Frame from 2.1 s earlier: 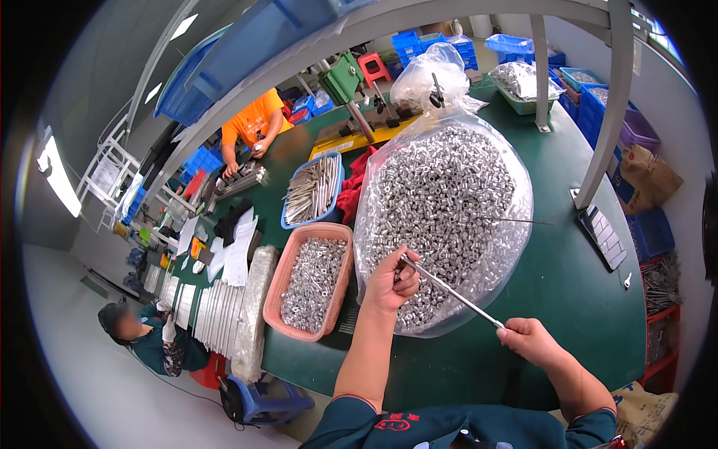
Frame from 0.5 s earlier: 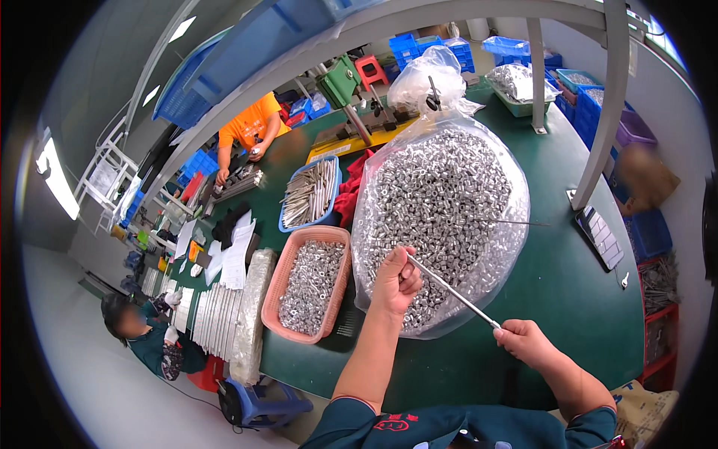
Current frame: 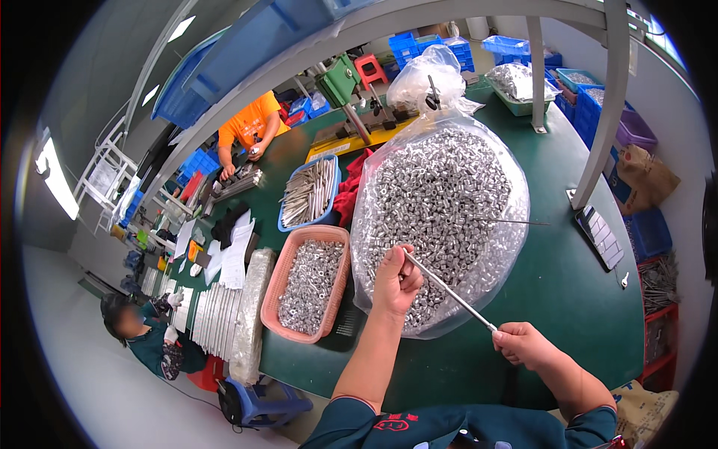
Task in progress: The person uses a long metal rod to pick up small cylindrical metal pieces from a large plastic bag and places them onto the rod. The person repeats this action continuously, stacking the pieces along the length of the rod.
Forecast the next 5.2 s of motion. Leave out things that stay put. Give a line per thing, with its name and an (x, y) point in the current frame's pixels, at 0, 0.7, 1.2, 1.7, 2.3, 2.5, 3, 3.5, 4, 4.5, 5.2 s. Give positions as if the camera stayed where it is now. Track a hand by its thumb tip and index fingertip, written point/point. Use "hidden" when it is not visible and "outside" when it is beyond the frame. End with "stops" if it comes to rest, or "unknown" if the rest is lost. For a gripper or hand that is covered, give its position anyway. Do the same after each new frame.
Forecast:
long metal rod: (451, 292) (453, 285) (451, 290) (450, 293) (461, 280) (458, 284) (454, 290) (453, 293) (452, 291) (458, 286) (454, 293)
handful of small cylindrical metal pieces: (402, 272) (390, 264) (388, 263) (391, 272) (411, 274) (394, 268) stops
left hand: (394, 248)/(408, 252) (378, 244)/(396, 245) (378, 246)/(392, 246) (390, 249)/(399, 252) (406, 247)/(424, 260) (388, 249)/(398, 248) (392, 250)/(402, 246) (398, 251)/(408, 245) (399, 256)/(407, 250) (402, 258)/(412, 245) (397, 257)/(413, 244)

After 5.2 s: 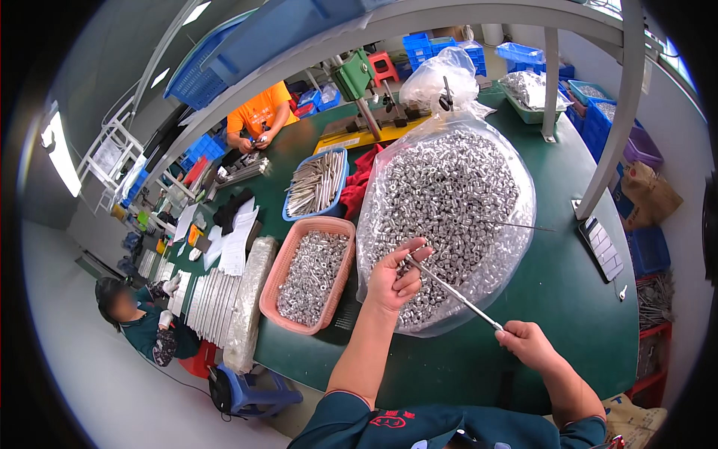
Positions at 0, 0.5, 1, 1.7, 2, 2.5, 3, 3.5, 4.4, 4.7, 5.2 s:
long metal rod: (455, 293) (465, 281) (456, 293) (461, 286) (459, 289) (464, 284) (461, 284) (460, 290) stops
handful of small cylindrical metal pieces: (404, 266) (410, 266) (403, 260) (413, 265) (408, 265) (420, 270) (402, 264) (412, 265) (402, 264) (405, 268) (412, 268)
left hand: (402, 253)/(420, 241) (409, 246)/(428, 246) (397, 248)/(404, 237) (410, 248)/(422, 247) (404, 246)/(414, 244) (414, 247)/(436, 252) (404, 247)/(414, 241) (410, 248)/(426, 250) (398, 245)/(417, 245) stops

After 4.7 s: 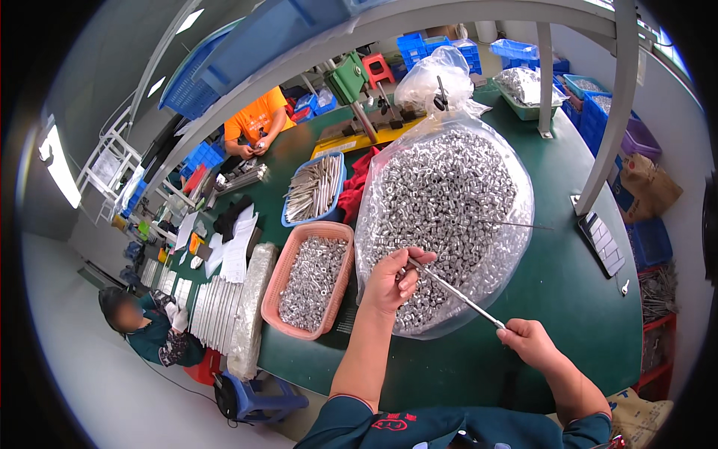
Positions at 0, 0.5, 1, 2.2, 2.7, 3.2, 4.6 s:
handful of small cylindrical metal pieces: (404, 271) (411, 270) (417, 265) (408, 263) (415, 267) (402, 264) (392, 262)
left hand: (401, 251)/(418, 252) (404, 248)/(417, 252) (409, 248)/(431, 249) (402, 250)/(413, 241) (409, 251)/(421, 248) (401, 252)/(412, 243) (374, 239)/(404, 238)

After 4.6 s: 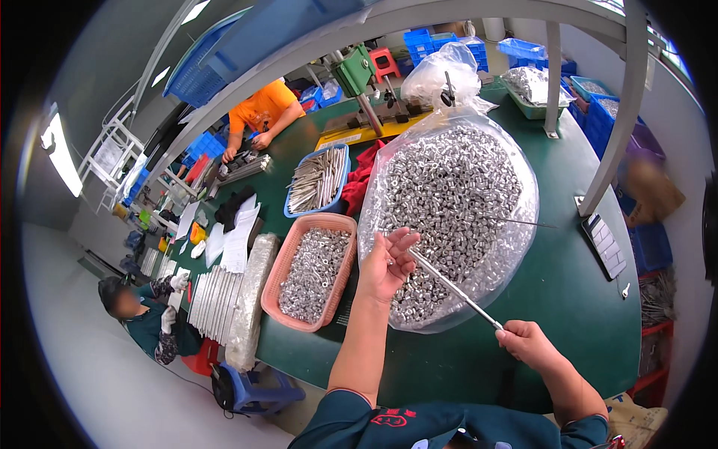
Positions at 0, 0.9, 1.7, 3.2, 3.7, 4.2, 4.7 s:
long metal rod: (457, 290) (457, 306) (450, 297) (479, 263) (466, 278) (457, 286) (455, 289)
left hand: (378, 233)/(407, 232) (419, 254)/(432, 252) (394, 241)/(420, 238) (452, 272)/(447, 265) (394, 230)/(403, 231) (400, 234)/(407, 242) (408, 239)/(413, 251)
right hand: (499, 334)/(503, 347) (500, 338)/(510, 347) (491, 338)/(495, 352) (511, 317)/(514, 333) (501, 326)/(505, 341) (498, 331)/(503, 345) (498, 334)/(503, 347)

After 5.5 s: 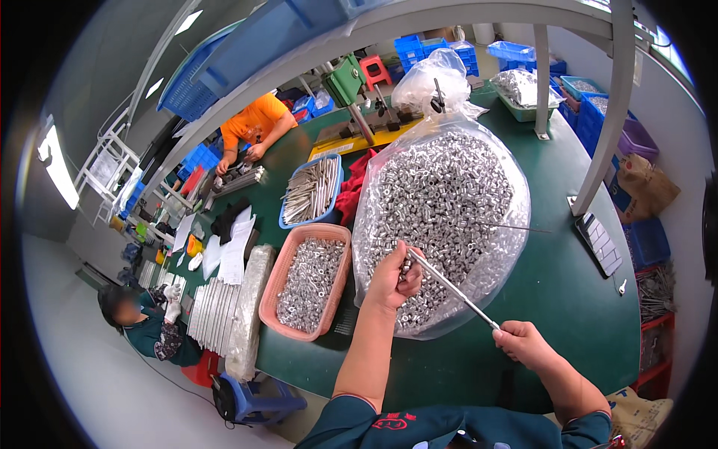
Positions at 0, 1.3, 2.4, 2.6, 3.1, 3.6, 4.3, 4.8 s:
long metal rod: (454, 288) (449, 293) (449, 299) (447, 302) (447, 305) (447, 301) (449, 293) (451, 295)
left hand: (398, 242)/(420, 255) (387, 241)/(401, 246) (402, 244)/(411, 246) (399, 244)/(409, 248) (405, 248)/(414, 256) (406, 245)/(418, 252) (389, 243)/(401, 241) (399, 246)/(414, 249)

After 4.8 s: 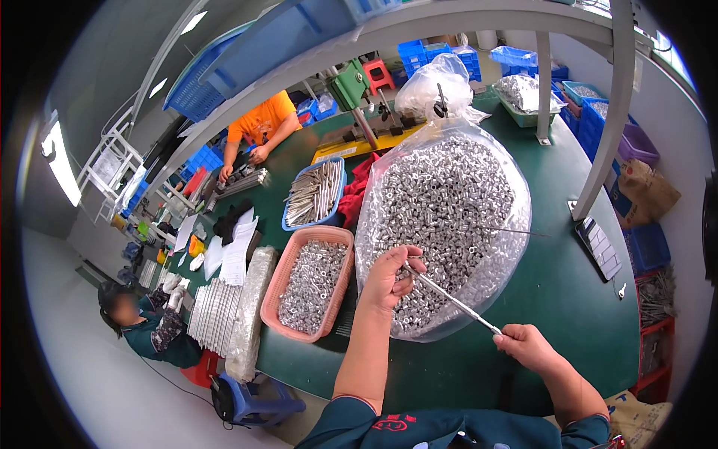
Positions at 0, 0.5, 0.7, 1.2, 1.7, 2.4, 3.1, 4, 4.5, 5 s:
handful of small cylindrical metal pieces: (403, 271) (409, 269) (406, 266) (412, 268) (416, 268) (416, 267) (421, 271) (403, 263) (409, 268) (412, 269)
left hand: (401, 249)/(416, 252) (402, 249)/(418, 250) (396, 246)/(416, 245) (400, 246)/(420, 246) (405, 246)/(421, 245) (408, 251)/(426, 247) (414, 251)/(437, 254) (396, 250)/(402, 244) (405, 254)/(410, 246) (408, 254)/(414, 247)

